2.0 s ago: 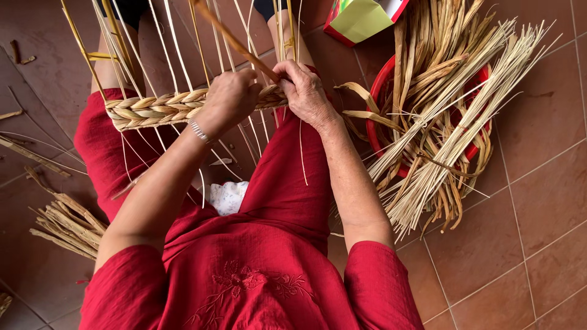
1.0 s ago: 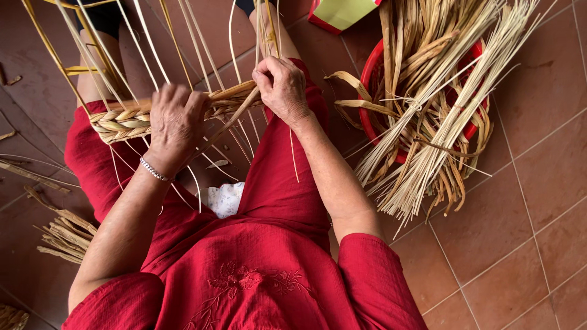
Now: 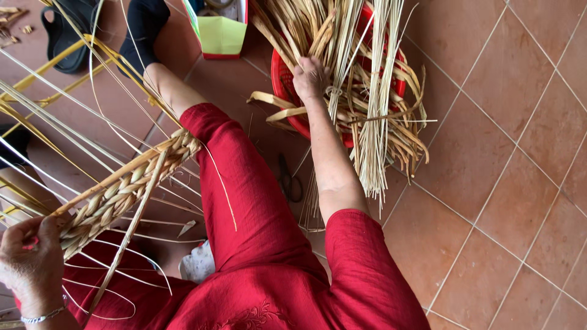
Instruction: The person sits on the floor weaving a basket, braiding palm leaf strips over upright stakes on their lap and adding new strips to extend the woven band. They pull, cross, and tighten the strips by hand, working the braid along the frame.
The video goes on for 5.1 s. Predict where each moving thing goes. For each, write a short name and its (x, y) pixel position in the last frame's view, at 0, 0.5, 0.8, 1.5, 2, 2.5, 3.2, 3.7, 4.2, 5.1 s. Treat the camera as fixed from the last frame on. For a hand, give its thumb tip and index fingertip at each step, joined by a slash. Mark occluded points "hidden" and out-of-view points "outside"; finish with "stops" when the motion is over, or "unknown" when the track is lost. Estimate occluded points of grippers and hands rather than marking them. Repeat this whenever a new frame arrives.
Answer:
yellow basket frame with stakes and braided band: (124, 188) (122, 190) (123, 196) (106, 196) (106, 196) (106, 196) (106, 196) (106, 196) (106, 196) (124, 213)
long tan palm leaf strip: hidden (283, 50) (275, 56) (111, 182) (76, 210) (25, 293) outside hidden hidden (72, 262)
left hand: (52, 233)/(46, 232) (105, 203)/(101, 203) (141, 201)/(137, 201) (89, 183)/(95, 182) (4, 247)/(30, 231) outside outside unknown
right hand: (296, 58)/(298, 48) (285, 73)/(301, 44) (280, 65)/(278, 66) (142, 192)/(133, 177) (56, 241)/(65, 243) (16, 308)/(45, 292) outside (179, 258)/(171, 263) (189, 149)/(181, 143) (186, 162)/(184, 159)

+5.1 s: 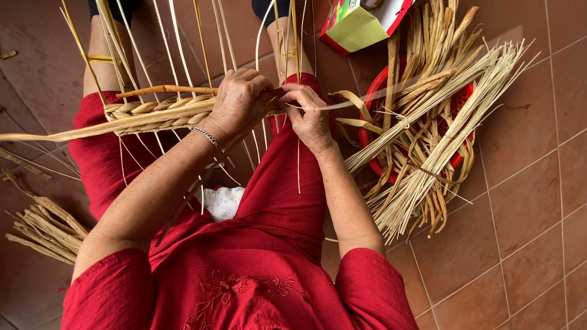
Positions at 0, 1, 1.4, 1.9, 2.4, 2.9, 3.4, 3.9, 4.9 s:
yellow basket frame with stakes and braided band: (197, 110) (203, 103) (203, 98) (210, 102) (214, 102) (220, 101) (211, 99) (209, 98) (216, 92)
long tan palm leaf strip: (138, 122) (122, 104) (128, 119) (133, 146) (135, 148) (141, 101) (168, 48) (201, 20) (115, 44)
left hand: (276, 98)/(267, 93) (246, 70)/(246, 68) (255, 55)/(254, 55) (239, 86)/(240, 63) (226, 100)/(226, 90) (226, 100)/(234, 84) (255, 94)/(256, 83) (238, 52)/(238, 47) (208, 77)/(208, 46)
right hand: (281, 101)/(284, 98) (275, 81)/(274, 77) (281, 75)/(276, 71) (274, 80)/(269, 80) (272, 74)/(276, 63) (273, 87)/(265, 79) (275, 75)/(270, 71) (269, 70)/(266, 67) (260, 77)/(260, 71)

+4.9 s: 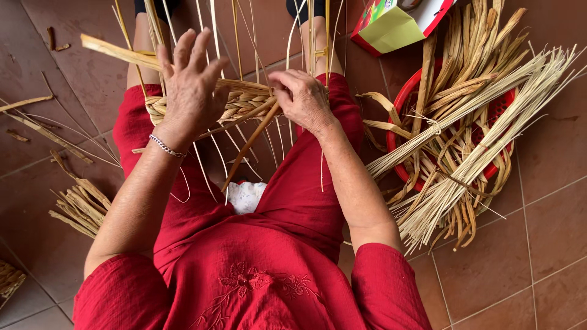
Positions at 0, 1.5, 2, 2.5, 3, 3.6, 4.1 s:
yellow basket frame with stakes and braided band: (231, 101) (239, 106) (242, 104) (248, 100) stops
long tan palm leaf strip: (138, 58) (147, 133) (152, 130) (163, 120) (173, 116) (228, 131) (228, 134)
left hand: (222, 89)/(222, 60) (235, 118)/(231, 111) (243, 107)/(241, 102) (242, 73)/(249, 64) (272, 64)/(271, 67) (241, 86)/(244, 71) (231, 94)/(219, 90)
right hand: (273, 89)/(273, 83) (305, 87)/(309, 76) (292, 80)/(288, 73) (279, 85)/(277, 80) (289, 76)/(285, 71) (278, 79)/(277, 78) (291, 68)/(294, 60)

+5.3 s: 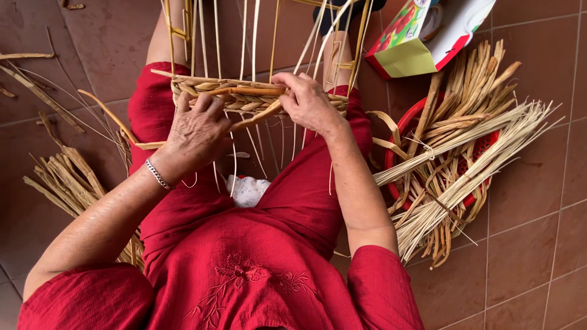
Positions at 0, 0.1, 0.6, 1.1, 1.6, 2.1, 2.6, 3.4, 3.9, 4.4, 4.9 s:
long tan palm leaf strip: (234, 126) (212, 111) (266, 3) (271, 34) (266, 40) (210, 56) (143, 85) (127, 95) (145, 115) (203, 133) (206, 125)
left hand: (222, 130)/(222, 115) (211, 114)/(214, 102) (269, 53)/(272, 41) (264, 67)/(254, 65) (226, 96)/(224, 95) (156, 85)/(151, 88) (101, 74)/(133, 84) (205, 110)/(207, 105) (247, 63)/(249, 68) (226, 92)/(226, 76) (218, 89)/(207, 84)
right hand: (282, 99)/(275, 83) (278, 103)/(273, 86) (284, 66)/(289, 52) (274, 77)/(273, 67) (265, 76)/(273, 68) (359, 105)/(362, 99) (303, 95)/(302, 88) (262, 84)/(265, 78) (268, 85)/(268, 72) (260, 88)/(257, 81) (256, 78)/(264, 62)

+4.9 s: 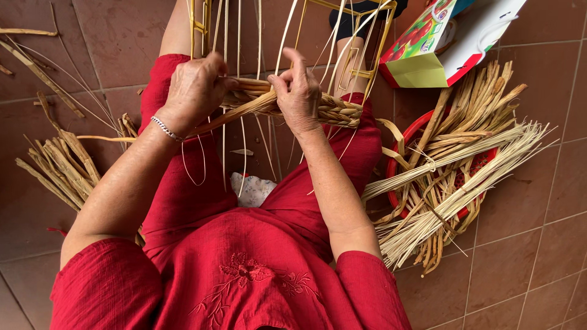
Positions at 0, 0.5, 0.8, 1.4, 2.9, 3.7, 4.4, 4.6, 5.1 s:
yellow basket frame with stakes and braided band: (271, 99) (273, 102) (274, 101) (276, 102) (272, 101) (280, 105) (281, 109) (279, 110) (278, 121)
long tan palm leaf strip: (220, 119) (155, 87) (232, 29) (207, 51) (157, 109) (147, 126) (198, 147) stops
left hand: (235, 84)/(224, 79) (223, 92)/(230, 83) (251, 81)/(255, 73) (234, 74)/(253, 87) (232, 77)/(233, 63) (248, 89)/(245, 68) (217, 83)/(205, 86) (207, 80)/(191, 81) (187, 100)/(186, 101)
right hand: (273, 76)/(283, 61) (269, 91)/(264, 77) (275, 77)/(270, 75) (270, 73)/(268, 70) (257, 85)/(256, 77) (256, 83)/(254, 78) (358, 92)/(359, 86) (380, 118)/(384, 111) (349, 120)/(354, 110)

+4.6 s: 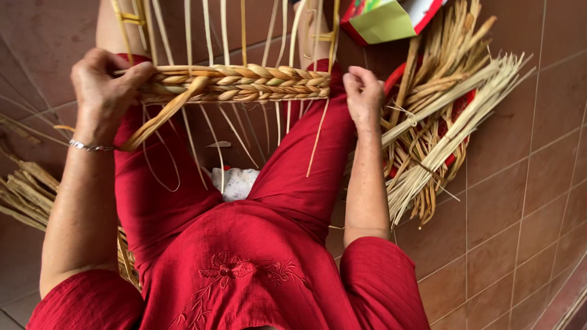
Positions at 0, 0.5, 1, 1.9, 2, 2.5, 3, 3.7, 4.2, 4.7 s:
yellow basket frame with stakes and braided band: (234, 82) (237, 96) (255, 122) (248, 108) stops
long tan palm leaf strip: hidden hidden hidden (405, 106) (411, 111) (276, 91) (281, 69) (337, 85) (474, 90) (387, 52)
left hand: (147, 65)/(130, 68) (131, 90)/(131, 93) (128, 106)/(128, 110) (112, 109)/(105, 101) (171, 118)/(169, 111) (260, 55)/(274, 51) (268, 85)/(270, 83) (338, 85)/(333, 109) (341, 155)/(326, 170) (107, 159)/(115, 138)
right hand: (346, 72)/(350, 64) (315, 81)/(317, 68) (322, 100)/(331, 92) (404, 114)/(406, 115) (404, 129)/(410, 124) (302, 158)/(307, 146) (294, 97)/(291, 67) (383, 41)/(357, 36) outside outside

